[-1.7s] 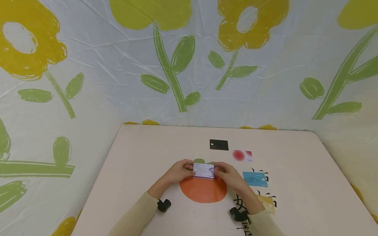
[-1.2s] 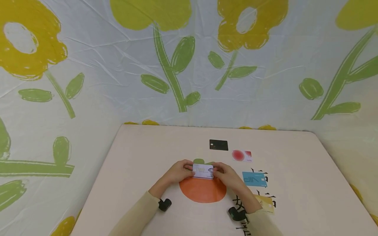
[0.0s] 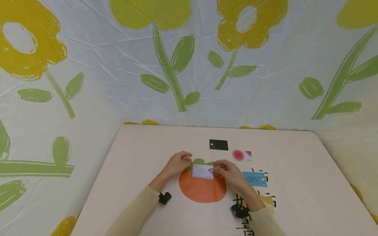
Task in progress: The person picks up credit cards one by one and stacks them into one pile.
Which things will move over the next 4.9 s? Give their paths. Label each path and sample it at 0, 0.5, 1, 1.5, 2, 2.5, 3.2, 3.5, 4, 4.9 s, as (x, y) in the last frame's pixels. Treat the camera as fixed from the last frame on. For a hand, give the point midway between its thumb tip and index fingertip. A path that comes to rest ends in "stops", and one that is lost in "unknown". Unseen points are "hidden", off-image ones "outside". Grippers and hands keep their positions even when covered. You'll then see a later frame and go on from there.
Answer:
black chip card: (219, 144) (219, 144) (219, 144) (218, 145) (218, 145) (218, 144) (217, 144) (217, 144) (212, 146) (203, 162)
left hand: (199, 160) (208, 146) (215, 142) (217, 142) (217, 143) (217, 143) (215, 143) (215, 142) (210, 144) (199, 160)
right hand: (222, 166) (231, 150) (233, 139) (232, 144) (233, 145) (233, 144) (233, 143) (233, 143) (229, 144) (221, 160)

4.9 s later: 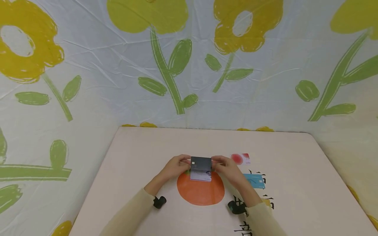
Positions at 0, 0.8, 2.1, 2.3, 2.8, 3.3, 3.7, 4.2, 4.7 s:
black chip card: (201, 164) (201, 171) stops
left hand: (197, 162) (197, 171) (198, 172) (198, 172) (198, 171) (210, 159) (229, 155) (237, 157) (237, 158)
right hand: (218, 162) (217, 169) (216, 171) (217, 171) (217, 170) (229, 162) (246, 154) (253, 156) (254, 157)

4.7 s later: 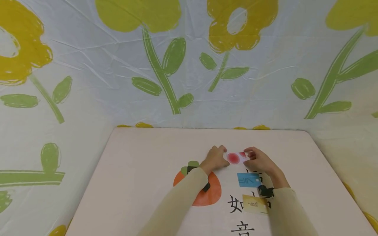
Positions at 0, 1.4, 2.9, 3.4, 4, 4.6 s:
white card with red circle: (237, 158) (237, 157) (205, 160) (198, 165) (197, 171) (197, 172)
left hand: (234, 158) (234, 156) (201, 158) (193, 164) (193, 169) (194, 170)
right hand: (250, 157) (252, 154) (224, 156) (215, 162) (214, 168) (214, 169)

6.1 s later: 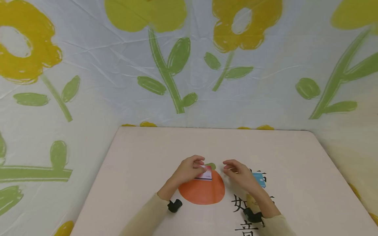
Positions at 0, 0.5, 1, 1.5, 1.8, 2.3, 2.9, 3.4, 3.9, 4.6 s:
blue VIP card: (258, 178) (258, 178) (258, 178) (253, 180) (253, 180) (252, 179) (252, 179) (239, 170) (218, 165) (200, 166)
left hand: (212, 165) (243, 174) (251, 178) (250, 179) (250, 179) (250, 178) (248, 175) (235, 166) (215, 162) (197, 163)
right hand: (230, 167) (255, 169) (268, 176) (267, 178) (267, 179) (268, 178) (268, 175) (256, 166) (235, 163) (219, 163)

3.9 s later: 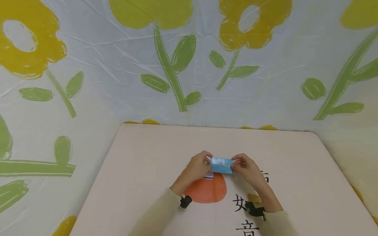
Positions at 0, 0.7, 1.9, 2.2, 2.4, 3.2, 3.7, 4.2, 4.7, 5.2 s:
blue VIP card: (221, 165) (204, 165) (202, 169) (202, 169) (202, 169) (202, 171) stops
yellow gold card: (256, 201) (256, 201) (256, 201) (256, 201) (256, 201) (256, 201) (256, 201) (256, 201) (256, 201) (266, 206)
left hand: (218, 162) (200, 162) (200, 165) (200, 166) (199, 166) (199, 167) (214, 171) (243, 187) (259, 199) (258, 203)
right hand: (238, 163) (221, 163) (219, 167) (219, 168) (219, 168) (222, 168) (237, 171) (261, 184) (276, 204) (277, 207)

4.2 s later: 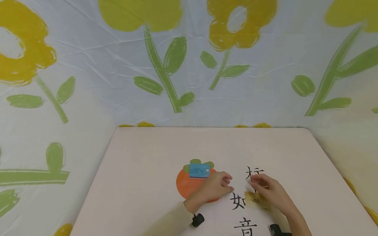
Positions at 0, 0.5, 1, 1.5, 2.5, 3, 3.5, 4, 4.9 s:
yellow gold card: (257, 201) (257, 201) (259, 201) (259, 201) (246, 187) (227, 173) (207, 166) (195, 166) (196, 169)
left hand: (239, 184) (255, 196) (255, 199) (254, 198) (242, 180) (224, 167) (205, 163) (195, 163) (195, 165)
right hand: (257, 181) (271, 199) (273, 203) (273, 200) (262, 182) (245, 169) (226, 163) (216, 163) (216, 166)

